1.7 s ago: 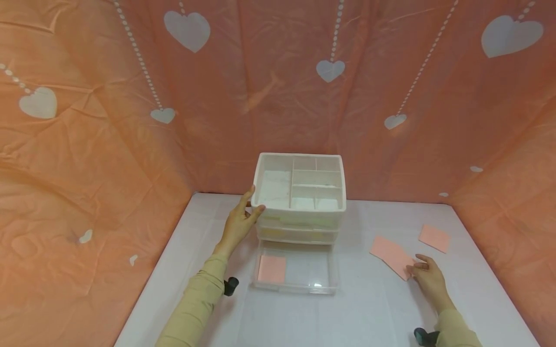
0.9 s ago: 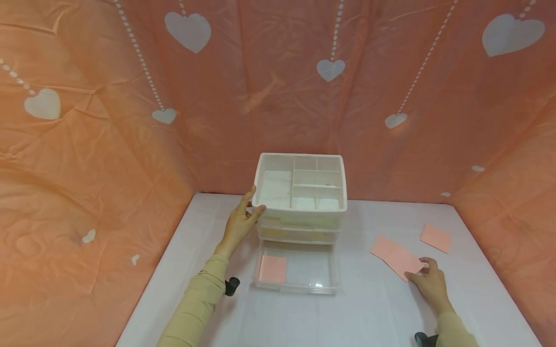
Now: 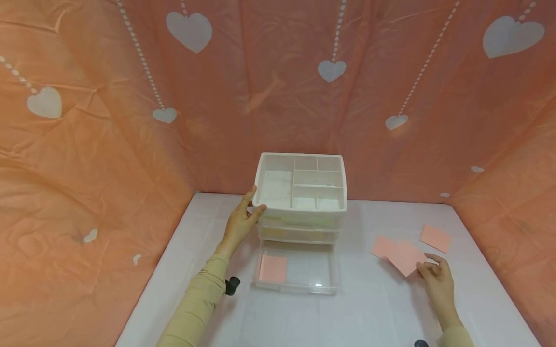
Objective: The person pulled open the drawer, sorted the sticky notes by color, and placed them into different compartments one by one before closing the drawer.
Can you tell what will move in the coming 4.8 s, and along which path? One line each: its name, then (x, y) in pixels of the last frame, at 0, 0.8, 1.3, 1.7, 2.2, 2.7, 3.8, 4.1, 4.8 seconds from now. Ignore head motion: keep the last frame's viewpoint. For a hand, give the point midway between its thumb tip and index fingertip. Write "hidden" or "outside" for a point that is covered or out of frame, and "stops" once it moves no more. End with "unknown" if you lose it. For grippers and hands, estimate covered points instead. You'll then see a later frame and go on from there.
pink sticky note pad: (406, 257) (348, 249) (310, 260) (301, 270) stops
right hand: (418, 259) (360, 247) (319, 251) (307, 261) (308, 262) (305, 262) (304, 260) (314, 252) (381, 244)

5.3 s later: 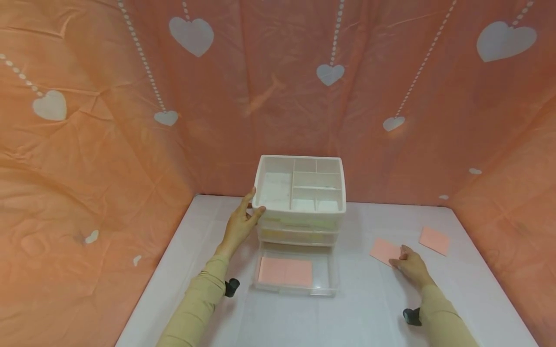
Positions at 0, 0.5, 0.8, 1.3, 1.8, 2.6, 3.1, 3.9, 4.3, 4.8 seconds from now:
pink sticky note pad: (385, 253) (385, 253) (385, 253) (386, 252) (374, 247) (328, 254) (316, 271) stops
right hand: (395, 254) (394, 255) (398, 254) (400, 251) (388, 246) (340, 248) (324, 262) stops

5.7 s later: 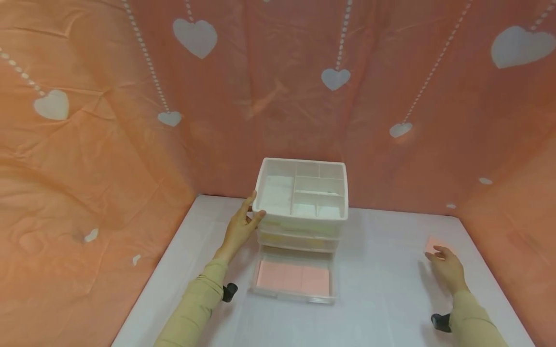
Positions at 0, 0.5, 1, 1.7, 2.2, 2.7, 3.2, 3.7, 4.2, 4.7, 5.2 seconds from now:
pink sticky note pad: (438, 247) (438, 249) (438, 249) (442, 255) (428, 222) (357, 230) (301, 267) (298, 272) (294, 272) (296, 265) (296, 265)
right hand: (426, 249) (430, 258) (442, 254) (453, 258) (441, 230) (373, 229) (308, 259) (301, 266) (299, 263) (301, 283) (299, 291)

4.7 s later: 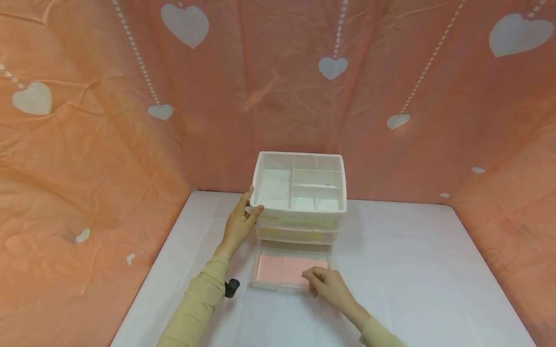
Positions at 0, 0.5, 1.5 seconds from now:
clear plastic drawer: (294, 269) (294, 269) (295, 253)
right hand: (300, 278) (298, 286) (294, 265)

